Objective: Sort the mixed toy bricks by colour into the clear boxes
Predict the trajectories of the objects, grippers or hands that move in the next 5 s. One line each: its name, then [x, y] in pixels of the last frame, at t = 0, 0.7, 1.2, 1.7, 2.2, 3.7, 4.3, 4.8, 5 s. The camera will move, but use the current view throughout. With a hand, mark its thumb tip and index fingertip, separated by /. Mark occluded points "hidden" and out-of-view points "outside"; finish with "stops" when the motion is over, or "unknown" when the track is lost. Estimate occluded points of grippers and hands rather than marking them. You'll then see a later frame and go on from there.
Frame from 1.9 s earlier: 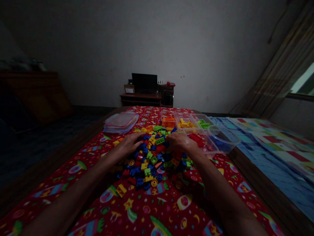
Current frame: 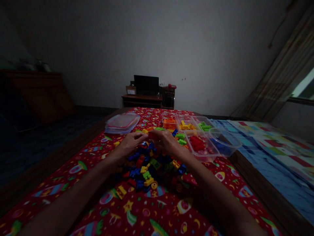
left hand: [149, 135]/[149, 140] [148, 135]/[148, 139] [157, 151]/[160, 150] [146, 142]/[148, 142] [139, 160]/[142, 159] [164, 157]/[169, 153] [165, 169]/[169, 166] [158, 154]/[158, 158] [153, 148]/[154, 151]
right hand: [152, 141]/[148, 134] [196, 134]/[194, 133] [169, 146]/[169, 148] [157, 152]/[155, 146] [158, 151]/[155, 151] [194, 129]/[194, 126] [166, 148]/[165, 147] [177, 158]/[174, 155] [179, 163]/[172, 161]

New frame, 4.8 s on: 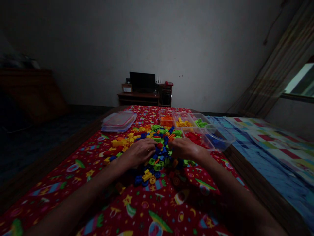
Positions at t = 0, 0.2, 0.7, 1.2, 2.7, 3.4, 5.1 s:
left hand: [155, 151]/[155, 154] [150, 145]/[151, 147] [136, 142]/[141, 142] [140, 140]/[140, 140] [156, 152]/[160, 146] [152, 150]/[156, 141] [148, 138]/[151, 138]
right hand: [174, 153]/[170, 151] [175, 158]/[168, 156] [160, 148]/[158, 147] [160, 139]/[156, 138] [161, 148]/[157, 147] [163, 146]/[160, 145] [197, 111]/[198, 107]

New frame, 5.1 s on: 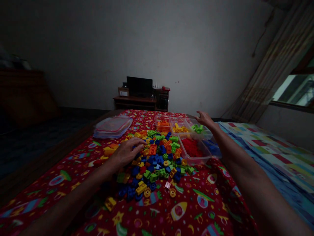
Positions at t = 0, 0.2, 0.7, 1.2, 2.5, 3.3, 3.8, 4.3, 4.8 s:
blue brick: hidden hidden hidden hidden hidden hidden [169, 224] [149, 171] [137, 142]
handful of blue bricks: hidden hidden hidden [142, 152] hidden [147, 142] hidden hidden hidden
left hand: [144, 145]/[147, 145] [145, 145]/[147, 145] [128, 193]/[137, 169] [143, 165]/[148, 154] [146, 150]/[151, 145] [152, 143]/[152, 141] [156, 147]/[159, 138] [166, 228]/[174, 224] [140, 143]/[141, 140]
right hand: [194, 117]/[195, 113] [186, 117]/[184, 116] [155, 148]/[152, 140] [157, 150]/[152, 141] [160, 143]/[155, 141] [148, 139]/[150, 147] [167, 130]/[167, 132] [209, 128]/[209, 127] [162, 148]/[157, 146]

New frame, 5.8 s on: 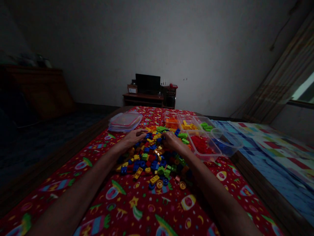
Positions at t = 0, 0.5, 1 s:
blue brick: [151, 137] [156, 136] [160, 135]
left hand: [150, 135]/[149, 133] [156, 141]/[157, 129] [162, 141]/[160, 123]
right hand: [165, 141]/[162, 140] [160, 137]/[153, 133] [160, 133]/[158, 131]

